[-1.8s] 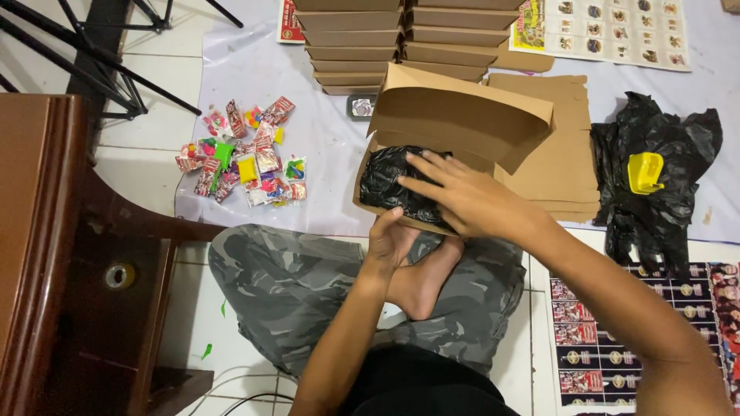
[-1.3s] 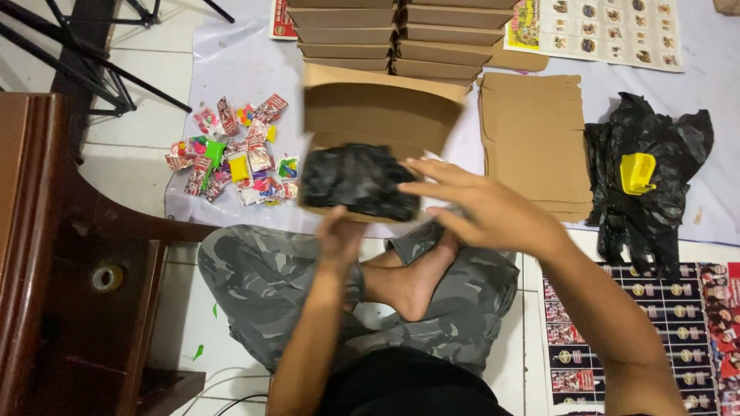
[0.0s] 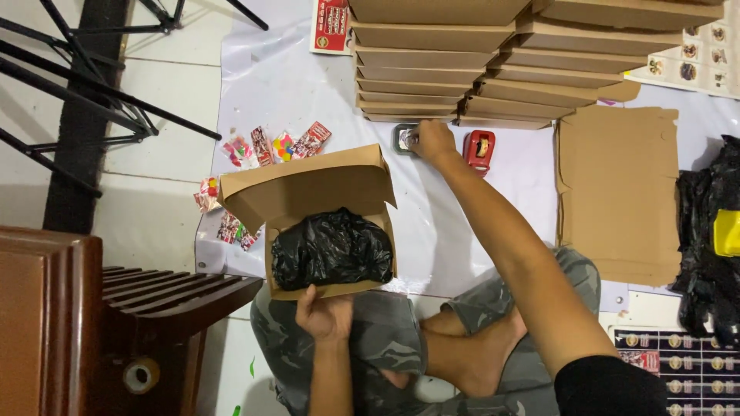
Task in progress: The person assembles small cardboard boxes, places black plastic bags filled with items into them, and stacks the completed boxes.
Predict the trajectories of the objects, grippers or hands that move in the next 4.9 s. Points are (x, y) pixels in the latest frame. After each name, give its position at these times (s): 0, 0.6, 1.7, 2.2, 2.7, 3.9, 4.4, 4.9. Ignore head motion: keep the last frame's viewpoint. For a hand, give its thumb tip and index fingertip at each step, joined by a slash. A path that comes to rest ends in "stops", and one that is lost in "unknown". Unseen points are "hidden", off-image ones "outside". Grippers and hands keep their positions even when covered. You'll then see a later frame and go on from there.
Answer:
brown cardboard box: (318, 225) (330, 228) (479, 305) (509, 326) (497, 237) (505, 266) (496, 259) (516, 305)
filled black plastic bag: (332, 250) (340, 253) (450, 342) (498, 366) (478, 274) (494, 284) (485, 276) (512, 322)
small round-logo sticker: hidden (404, 140) (454, 297) (498, 363) (478, 270) (487, 275) (476, 272) (501, 308)
left hand: (311, 289)/(314, 258) (316, 288)/(329, 260) (460, 372)/(455, 392) (481, 391)/(493, 412) (458, 407)/(459, 376) (408, 269)/(410, 249) (402, 292)/(399, 245) (386, 310)/(405, 264)
right hand: (414, 146)/(416, 138) (415, 141)/(412, 140) (471, 297)/(468, 286) (675, 283)/(688, 286) (549, 253)/(548, 235) (564, 204)/(558, 203) (577, 216)/(560, 207) (686, 280)/(602, 245)

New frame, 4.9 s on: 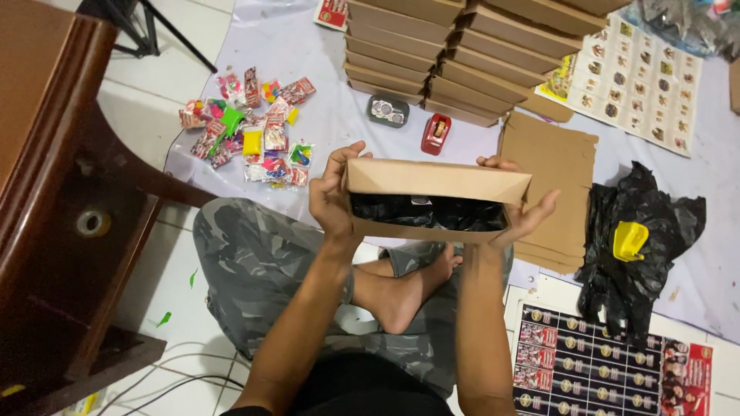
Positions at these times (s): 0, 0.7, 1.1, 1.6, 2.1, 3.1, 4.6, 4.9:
brown cardboard box: (432, 199) (441, 198) (454, 191) (445, 181) (439, 190) (472, 216) (539, 254) (542, 250)
filled black plastic bag: (428, 213) (425, 205) (437, 200) (445, 182) hidden hidden hidden hidden
left hand: (330, 180)/(353, 151) (332, 165)/(357, 167) (372, 193)/(379, 143) (352, 172)/(362, 133) (380, 178)/(369, 156) (417, 224)/(436, 191) (443, 138)/(435, 141) (439, 137)/(432, 142)
right hand: (557, 195)/(503, 165) (554, 213)/(510, 169) (532, 196)/(535, 151) (513, 193)/(534, 152) (492, 190)/(516, 166) (496, 250)/(508, 229) (531, 290)/(550, 277) (532, 285)/(552, 274)

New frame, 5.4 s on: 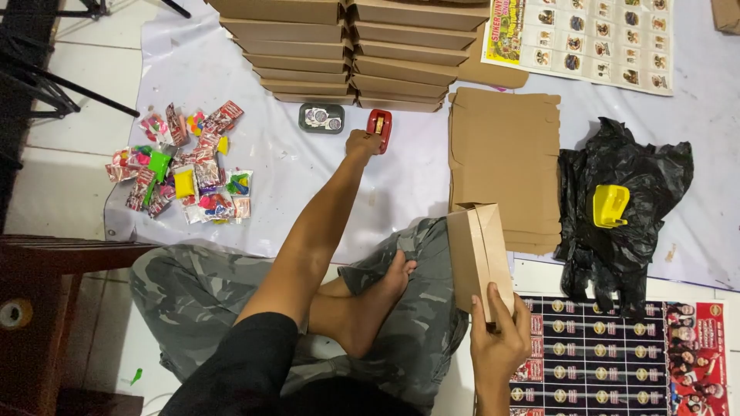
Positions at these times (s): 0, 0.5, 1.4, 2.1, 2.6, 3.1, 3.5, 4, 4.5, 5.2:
brown cardboard box: (480, 261) (479, 260) (476, 263) (474, 261) (477, 260) (475, 259) (460, 245) (429, 251) (404, 287) (406, 283)
red tape dispenser: (378, 129) (379, 127) (375, 135) (370, 138) (371, 139) (373, 158) stops
left hand: (377, 142)/(373, 144) (377, 146)/(377, 148) (372, 152)/(373, 155) (367, 151)/(368, 158) (368, 160)/(370, 158) (367, 162)/(368, 161) (366, 194)/(370, 189) (393, 290)/(403, 286) (386, 312)/(393, 268) (397, 305)/(387, 274)
right hand: (475, 302)/(493, 287) (475, 302)/(493, 286) (473, 304)/(491, 288) (472, 301)/(490, 285) (474, 301)/(491, 284) (476, 300)/(493, 282) (462, 285)/(474, 272) (443, 292)/(452, 280) (431, 314)/(435, 311) (433, 317)/(432, 316)

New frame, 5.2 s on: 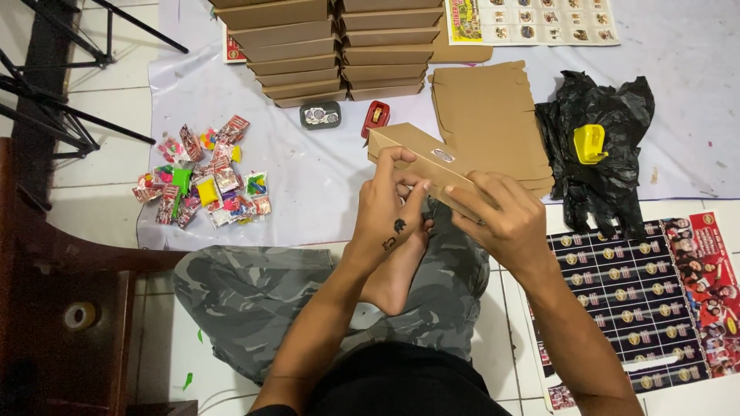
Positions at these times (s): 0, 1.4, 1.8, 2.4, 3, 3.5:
brown cardboard box: (428, 169) (418, 176) (374, 241) (318, 160) outside outside
left hand: (424, 185)/(412, 160) (396, 204)/(367, 164) (302, 197)/(337, 191) (302, 199)/(254, 150) (225, 57)/(201, 58) outside
right hand: (454, 199)/(453, 192) (450, 203)/(451, 192) (419, 263)/(409, 255) (423, 163)/(428, 110) outside outside

